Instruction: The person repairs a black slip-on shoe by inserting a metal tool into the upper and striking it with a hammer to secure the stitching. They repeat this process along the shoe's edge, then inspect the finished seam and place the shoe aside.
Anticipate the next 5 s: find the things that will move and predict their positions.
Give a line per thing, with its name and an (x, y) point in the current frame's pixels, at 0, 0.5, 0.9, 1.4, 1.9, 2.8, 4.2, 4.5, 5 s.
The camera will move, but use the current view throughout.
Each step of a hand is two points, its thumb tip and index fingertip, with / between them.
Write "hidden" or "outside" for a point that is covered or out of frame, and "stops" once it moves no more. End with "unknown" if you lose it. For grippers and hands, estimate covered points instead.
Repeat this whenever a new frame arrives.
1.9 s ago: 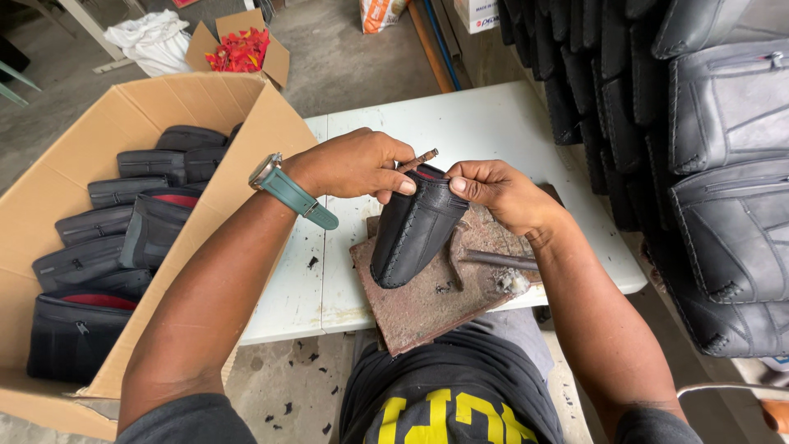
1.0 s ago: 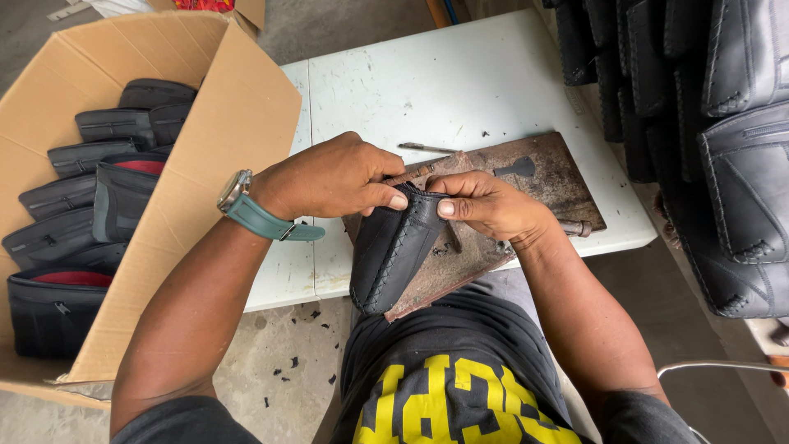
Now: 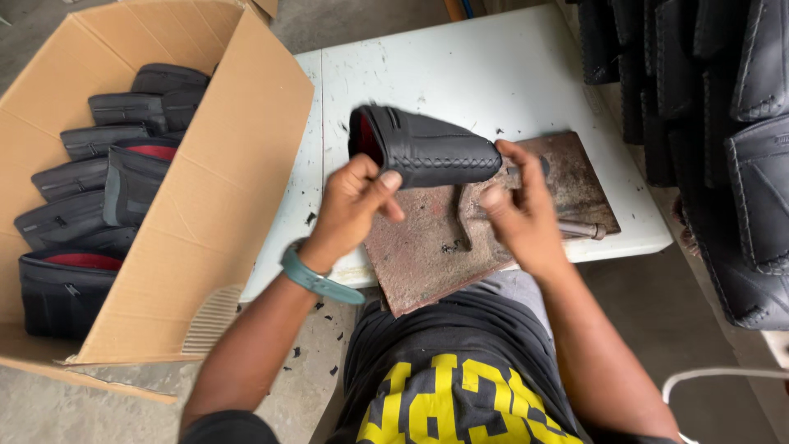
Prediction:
black leather pouch with laced seam: (423, 148) (421, 175) (417, 159) (422, 159) (410, 178) (413, 185) (421, 193) (423, 192) (397, 169)
thin rusty metal punch: (505, 175) (507, 173) (498, 150) (510, 186) (494, 212) (467, 243) (435, 224) (439, 226) hidden
left hand: (396, 175)/(393, 184) (389, 189)/(385, 210) (379, 161)/(382, 174) (399, 183)/(401, 190) (365, 170)/(378, 171) (389, 206)/(394, 193) (405, 224)/(409, 210) (413, 224)/(416, 210) (420, 217)/(417, 216)
right hand: (491, 174)/(503, 146) (459, 180)/(494, 166) (455, 154)/(484, 147) (467, 191)/(496, 176) (508, 192)/(486, 184) (472, 268)/(453, 228) (432, 238)/(424, 215) (438, 237)/(431, 217) (435, 225)/(433, 215)

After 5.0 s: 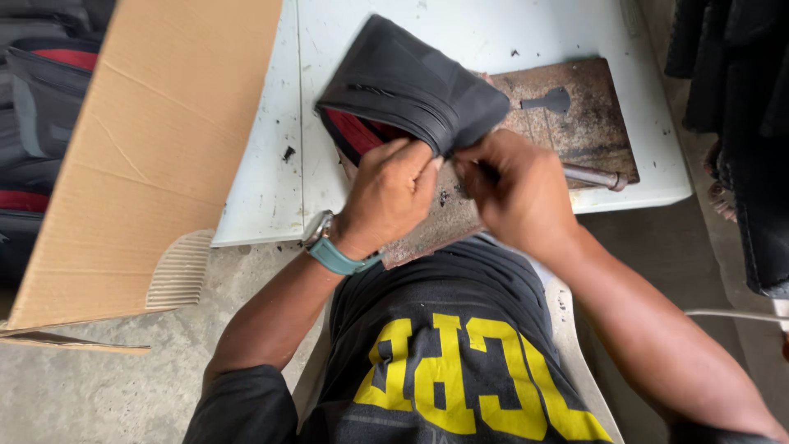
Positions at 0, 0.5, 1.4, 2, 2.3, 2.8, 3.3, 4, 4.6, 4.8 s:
black leather pouch with laced seam: (411, 94) (421, 105) (429, 131) (441, 96) (439, 98) (396, 219) (378, 261) (354, 297) (381, 268) (382, 275)
thin rusty metal punch: hidden hidden (504, 183) (440, 22) (444, 24) (412, 155) (373, 169) (406, 136) (391, 146) (391, 146)
left hand: (437, 158)/(432, 157) (445, 156)/(447, 155) (395, 129)/(391, 131) (433, 48)/(437, 42) (438, 28)/(436, 53) (415, 111)/(409, 123) (395, 130)/(388, 145) (416, 163)/(399, 146) (364, 323)/(367, 242) (370, 299)/(360, 277)
right hand: (455, 169)/(453, 156) (476, 167)/(477, 162) (515, 197)/(490, 178) (450, 34)/(475, 15) (446, 42)/(471, 27) (425, 324)/(414, 228) (425, 234)/(422, 228) (403, 282)/(411, 283) (413, 249)/(429, 241) (415, 251)/(429, 242)

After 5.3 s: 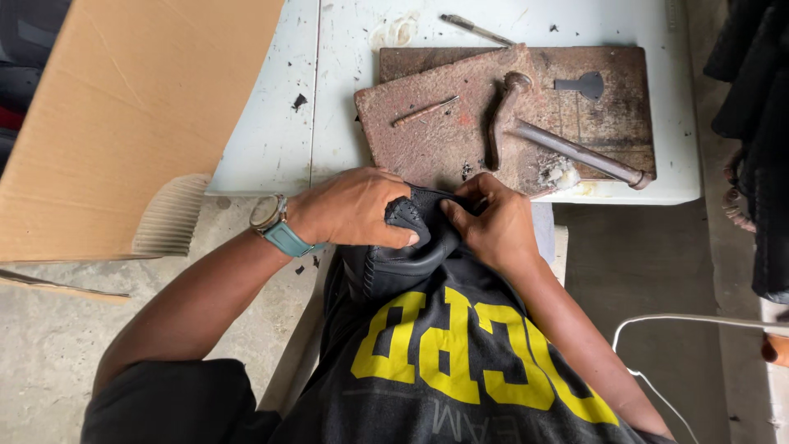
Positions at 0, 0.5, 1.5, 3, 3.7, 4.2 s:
black leather pouch with laced seam: (401, 247) (383, 246) (381, 234) (386, 244) (388, 243) (395, 244)
thin rusty metal punch: (425, 110) (425, 110) (414, 122) (397, 168) (398, 169) (415, 186)
left hand: (411, 241)/(392, 215) (396, 207)/(414, 190) (394, 123)/(396, 123) (411, 188)/(401, 179) (411, 191)/(402, 185) (419, 209)/(418, 202)
right hand: (446, 205)/(464, 199) (405, 262)/(410, 244) (404, 261)/(411, 246) (417, 275)/(413, 253) (415, 274)/(415, 253) (534, 162)/(555, 131)

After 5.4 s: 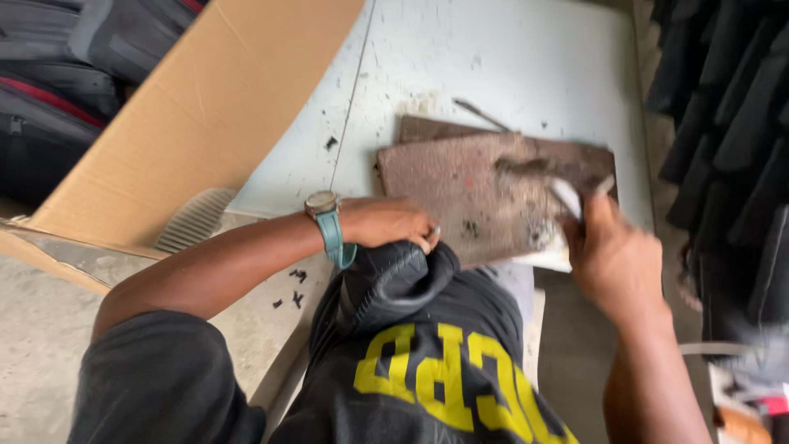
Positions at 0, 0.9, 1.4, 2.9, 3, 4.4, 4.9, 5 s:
black leather pouch with laced seam: (392, 281) (405, 278) (401, 273) (399, 282) (398, 283) (380, 332) (374, 293) (372, 322)
thin rusty metal punch: (433, 236) (410, 238) (389, 234) (417, 232) (417, 233) (387, 120) (403, 131) (403, 131)
metal hammer: (565, 191) (552, 215) (552, 215) (659, 215) (631, 219) (542, 211) stops
left hand: (430, 251)/(423, 247) (416, 251)/(411, 259) (404, 254)/(400, 254) (421, 247)/(416, 243) (421, 250)/(416, 245) (409, 123)/(379, 143) (411, 266)/(412, 236) (391, 306)/(390, 269)
right hand: (566, 228)/(572, 195) (438, 264)/(434, 237) (433, 253)/(438, 236) (668, 159)/(677, 155) (616, 166)/(629, 154) (463, 394)/(465, 360) (432, 305)/(435, 289) (456, 347)/(435, 287)

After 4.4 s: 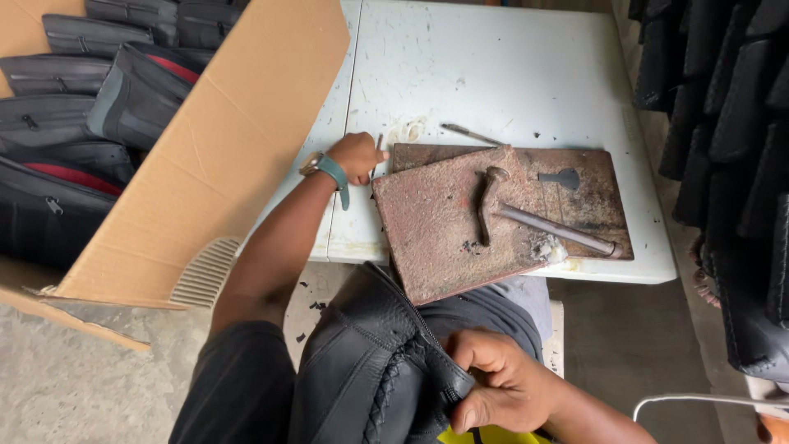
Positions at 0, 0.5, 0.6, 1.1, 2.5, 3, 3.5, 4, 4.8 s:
black leather pouch with laced seam: (376, 364) (367, 326) (361, 356) (496, 352) (397, 301) (393, 294) (333, 159) (339, 152) (497, 155)
thin rusty metal punch: (376, 153) (385, 165) (385, 165) (385, 165) (385, 165) (385, 165) (399, 131) (413, 100) (510, 203)
left hand: (398, 153)/(371, 175) (399, 296)/(400, 265) (377, 339)/(377, 301) (339, 368)/(340, 347) (378, 292)/(389, 278) (380, 294)/(388, 281) (300, 172)/(299, 146) (296, 135)/(310, 144) (476, 150)/(444, 173)
right hand: (461, 422)/(464, 386) (423, 332)/(428, 315) (443, 375)/(422, 315) (541, 244)/(526, 266) (432, 278)/(423, 253) (428, 276)/(425, 255) (372, 163)/(366, 144) (403, 74)/(404, 73) (502, 211)/(492, 192)

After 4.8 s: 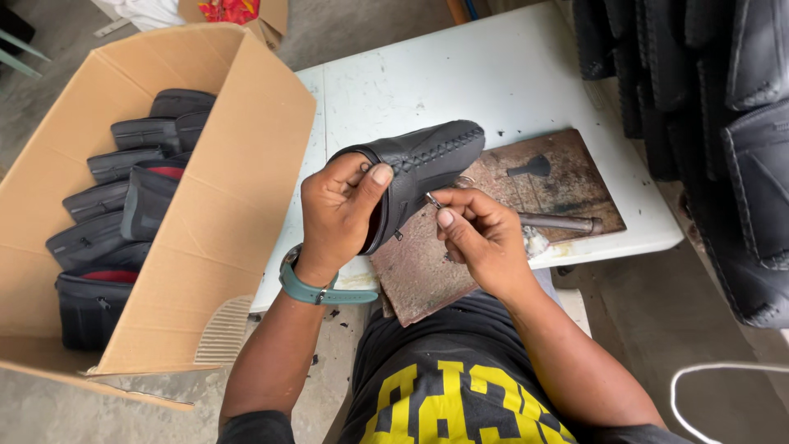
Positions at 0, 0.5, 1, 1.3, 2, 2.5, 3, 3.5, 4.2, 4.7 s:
black leather pouch with laced seam: (409, 170) (432, 177) (421, 180) (411, 174) (408, 181) (383, 182) (372, 191) (391, 205) (399, 205) (401, 204)
thin rusty metal punch: (441, 208) (438, 210) (429, 211) (430, 211) (418, 209) (429, 237) (409, 247) (410, 264) (421, 245) (426, 243)
left hand: (385, 172)/(370, 198) (383, 168)/(388, 174) (396, 185)/(387, 200) (408, 198)/(399, 201) (401, 193)/(392, 201) (371, 195)/(373, 197) (334, 209)/(342, 192) (378, 239)/(383, 226) (398, 242)/(400, 236) (407, 244)/(407, 240)
right hand: (444, 216)/(434, 201) (439, 216)/(426, 202) (431, 221)/(421, 205) (430, 222)/(426, 210) (422, 214)/(426, 213) (427, 226)/(411, 204) (404, 257)/(396, 205) (414, 275)/(395, 227) (422, 253)/(421, 250) (427, 253)/(431, 251)

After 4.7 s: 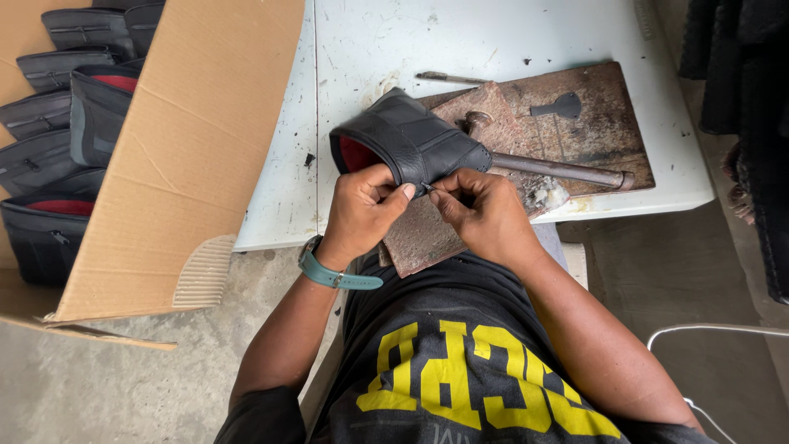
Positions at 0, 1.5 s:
black leather pouch with laced seam: (409, 141) (320, 84)
thin rusty metal punch: (436, 190) (365, 94)
left hand: (414, 189)/(414, 185) (339, 128)/(327, 99)
right hand: (436, 200)/(439, 198) (357, 102)/(362, 89)

